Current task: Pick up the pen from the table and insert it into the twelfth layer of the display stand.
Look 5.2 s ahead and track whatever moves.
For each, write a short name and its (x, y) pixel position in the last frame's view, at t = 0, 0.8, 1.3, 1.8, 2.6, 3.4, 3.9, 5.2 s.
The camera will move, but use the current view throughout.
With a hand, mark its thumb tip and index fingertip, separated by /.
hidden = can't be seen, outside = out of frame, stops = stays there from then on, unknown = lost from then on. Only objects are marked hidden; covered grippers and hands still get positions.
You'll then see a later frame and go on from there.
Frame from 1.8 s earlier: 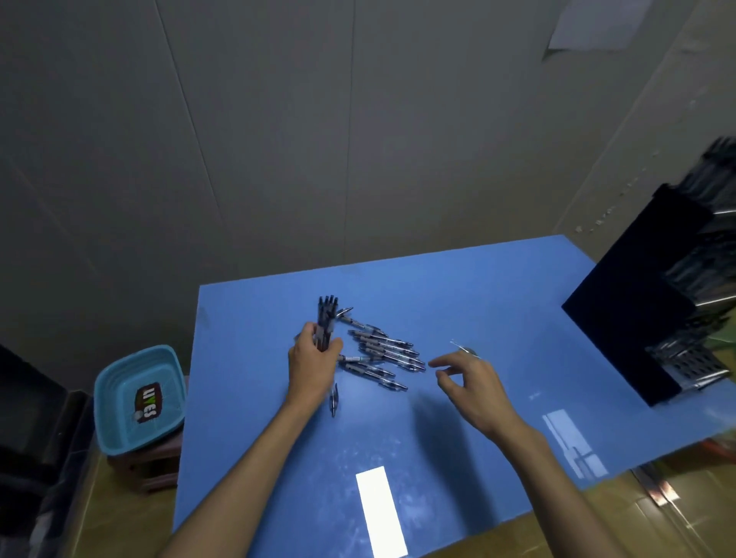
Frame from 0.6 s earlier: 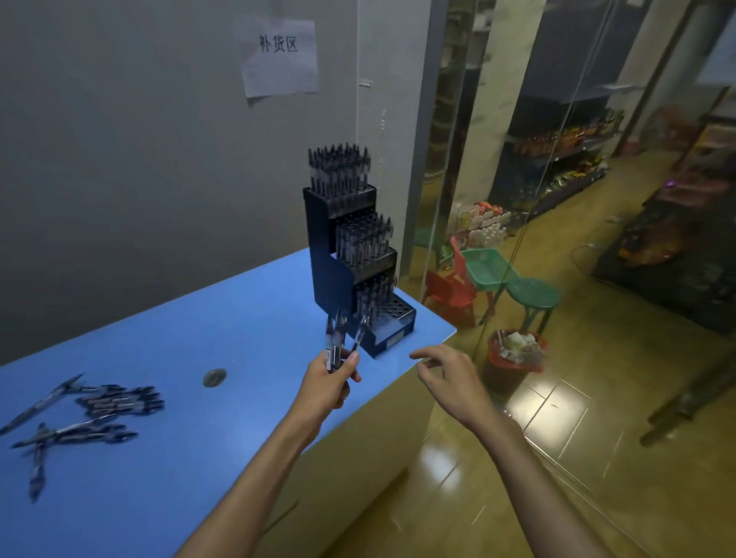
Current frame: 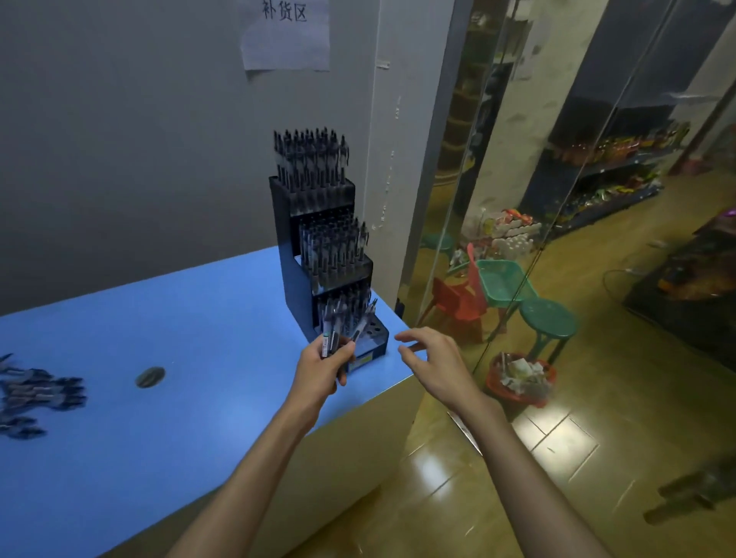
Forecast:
bunch of black pens: (340, 327) (333, 301) (312, 311) (291, 321) (313, 312) (308, 314) (313, 310) (315, 310)
black gel pen: hidden hidden hidden hidden hidden (363, 287) (356, 306) hidden
left hand: (351, 345)/(349, 351) (351, 311)/(348, 316) (329, 314)/(330, 323) (302, 328)/(308, 328) (329, 315)/(330, 321) (318, 321)/(325, 320) (320, 312)/(327, 310) (321, 309)/(330, 310)
right hand: (402, 346)/(395, 339) (363, 283)/(359, 285) (363, 261)/(361, 262) (351, 288)/(348, 285) (353, 298)/(354, 300) (368, 272)/(366, 270) (357, 297)/(354, 295) (375, 265)/(375, 264)

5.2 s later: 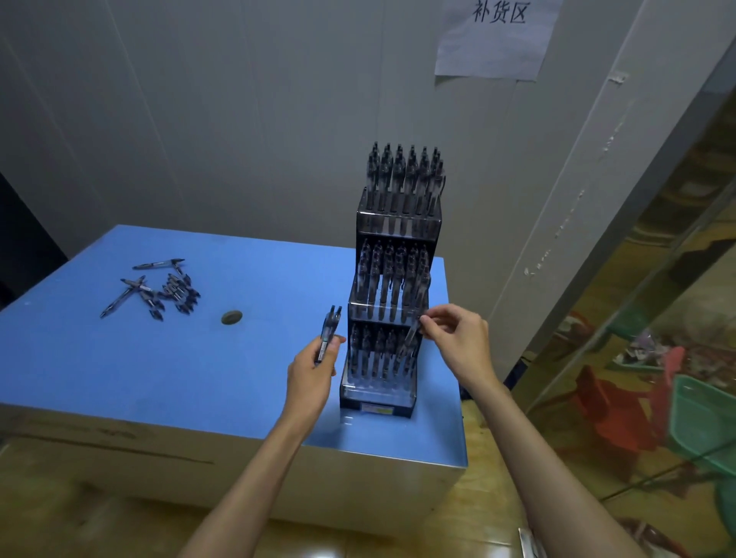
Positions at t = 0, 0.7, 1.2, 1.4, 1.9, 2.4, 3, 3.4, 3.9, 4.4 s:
bunch of black pens: (328, 335) (322, 338) (331, 339) (345, 340) (370, 341) (339, 343) (326, 344) (334, 343) (339, 353) (356, 348)
black gel pen: hidden hidden hidden hidden (387, 341) (420, 341) (411, 364) hidden hidden hidden
left hand: (332, 337)/(344, 342) (327, 345)/(337, 352) (335, 347)/(346, 356) (351, 345)/(360, 357) (379, 347)/(375, 366) (349, 349)/(341, 372) (333, 352)/(337, 367) (338, 350)/(346, 362) (345, 355)/(345, 371) (317, 350)/(316, 334)
right hand: (424, 319)/(426, 318) (410, 334)/(411, 330) (405, 349)/(407, 345) (403, 333)/(404, 333) (399, 330)/(399, 333) (428, 329)/(429, 326) (414, 351)/(415, 349) (387, 343)/(387, 343) (353, 336)/(354, 334) (363, 328)/(366, 322)

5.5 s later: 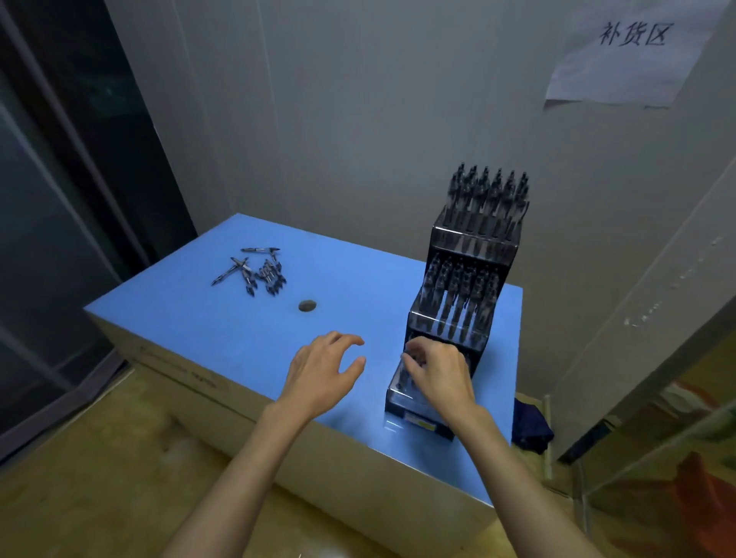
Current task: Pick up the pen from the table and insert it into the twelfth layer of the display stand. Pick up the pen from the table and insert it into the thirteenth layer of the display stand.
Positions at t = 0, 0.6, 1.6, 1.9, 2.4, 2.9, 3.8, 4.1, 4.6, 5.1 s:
bunch of black pens: (244, 275) (244, 275) (244, 275) (244, 275) (244, 275) (244, 275) (233, 286) (244, 286) stops
left hand: (361, 354)/(360, 340) (245, 342)/(247, 322) (139, 274)/(150, 261) (169, 252)/(182, 246) (208, 258)/(224, 255) (233, 261)/(241, 261) (224, 280)/(232, 274) (234, 284)/(244, 277) (237, 286)/(260, 270) (237, 286)/(253, 275)
right hand: (405, 353)/(407, 347) (303, 346)/(307, 334) (202, 283)/(210, 278) (225, 261)/(230, 255) (244, 268)/(249, 265) (233, 279)/(240, 278) (243, 290)/(247, 289) (246, 294)/(250, 292) (250, 298)/(254, 297) (251, 299)/(256, 298)

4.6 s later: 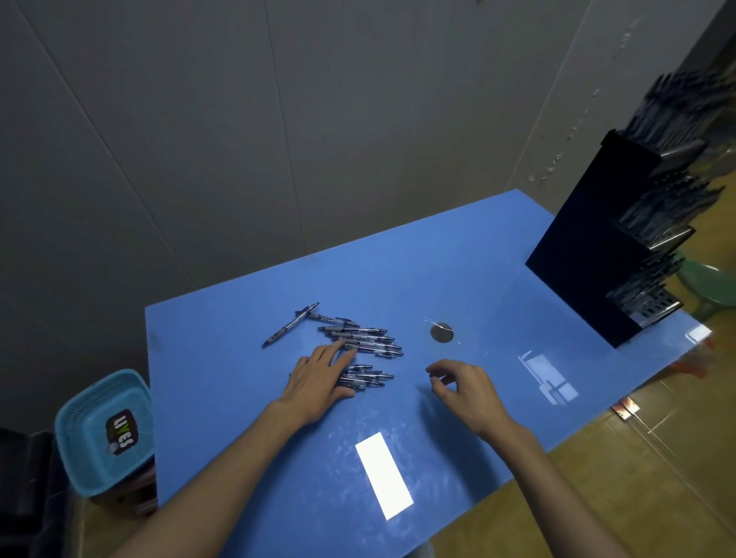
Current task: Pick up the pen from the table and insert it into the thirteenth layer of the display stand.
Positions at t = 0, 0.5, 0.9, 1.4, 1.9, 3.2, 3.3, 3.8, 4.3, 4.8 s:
bunch of black pens: (360, 376) (360, 371) (355, 388) (327, 370) (274, 358) (423, 331) (452, 332) (651, 384) outside (716, 303)
left hand: (355, 387)/(352, 345) (358, 388)/(350, 357) (335, 408)/(321, 394) (314, 385)/(302, 382) (284, 353)/(284, 368) (443, 354)/(420, 362) (473, 358)/(454, 366) (673, 421)/(653, 426) outside (735, 330)/(733, 328)
right hand: (436, 379)/(428, 374) (441, 379)/(433, 372) (440, 386)/(433, 380) (420, 396)/(413, 391) (406, 389)/(399, 383) (542, 390)/(531, 379) (576, 397)/(566, 384) outside outside outside

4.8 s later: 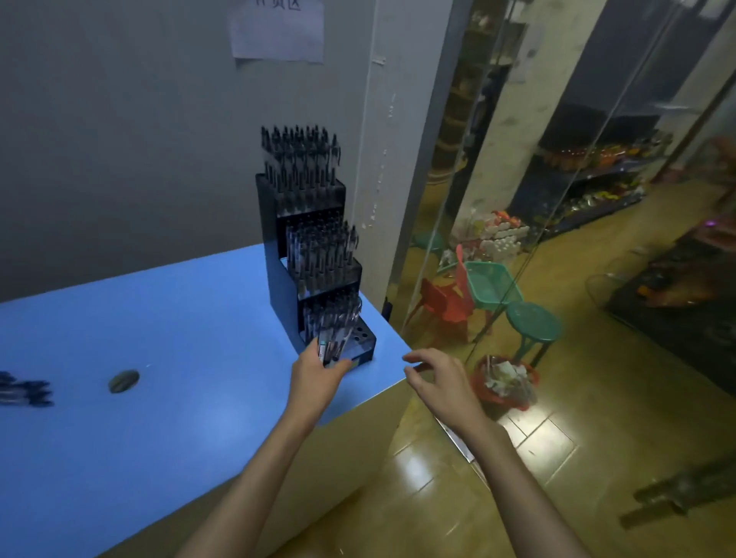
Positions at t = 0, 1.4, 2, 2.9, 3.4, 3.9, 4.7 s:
bunch of black pens: (335, 335) (314, 315) (285, 329) (294, 329) (312, 319) (280, 334) (292, 326)
black gel pen: hidden (339, 299) (339, 308) (338, 328) hidden hidden hidden
black gel pen: hidden hidden hidden hidden (331, 315) (346, 301) (345, 323)
left hand: (347, 361)/(341, 359) (343, 325)/(334, 325) (301, 334)/(301, 349) (303, 334)/(307, 344) (331, 317)/(334, 321) (289, 338)/(296, 334) (298, 330)/(306, 329)
right hand: (408, 370)/(404, 361) (348, 283)/(346, 291) (342, 295)/(339, 292) (335, 316)/(333, 317) (332, 296)/(334, 306) (354, 275)/(351, 280) (342, 310)/(339, 310)

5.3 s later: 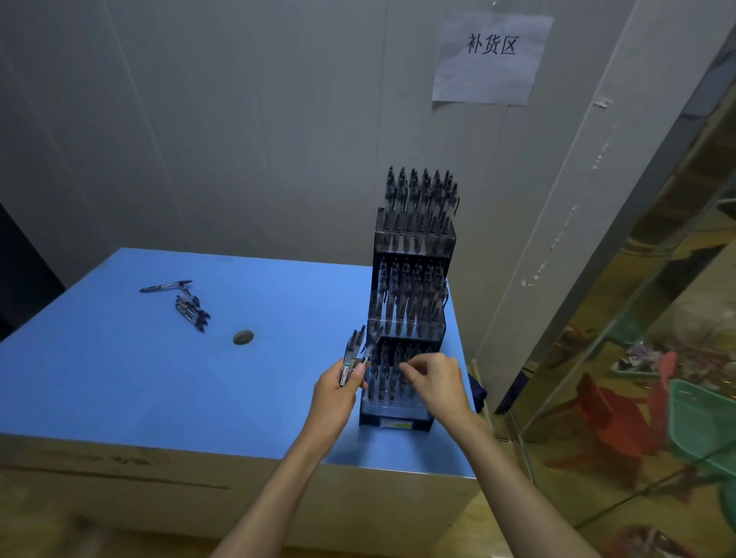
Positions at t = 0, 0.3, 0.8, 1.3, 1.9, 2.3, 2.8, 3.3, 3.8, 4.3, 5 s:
bunch of black pens: (352, 356) (366, 360) (334, 352) (331, 351) (348, 354) (377, 359) (362, 354) (357, 358) (364, 361) (404, 358) (442, 363)
black gel pen: hidden (387, 361) (413, 355) (411, 364) hidden hidden hidden hidden hidden hidden hidden
black gel pen: hidden hidden hidden hidden hidden (398, 351) (429, 349) (425, 370) (422, 386) hidden hidden
left hand: (360, 362)/(369, 369) (386, 372)/(383, 372) (341, 359)/(350, 369) (336, 363)/(338, 377) (351, 363)/(358, 370) (388, 360)/(392, 377) (373, 355)/(369, 373) (364, 360)/(368, 370) (371, 361)/(377, 368) (398, 371)/(409, 368) (389, 370)/(381, 349)
right hand: (400, 364)/(403, 371) (398, 339)/(400, 354) (434, 337)/(429, 341) (414, 352)/(415, 353) (407, 369)/(411, 377) (410, 343)/(407, 346) (446, 337)/(441, 338) (428, 355)/(427, 356) (421, 373)/(428, 390) (428, 345)/(424, 352) (445, 350)/(441, 350)

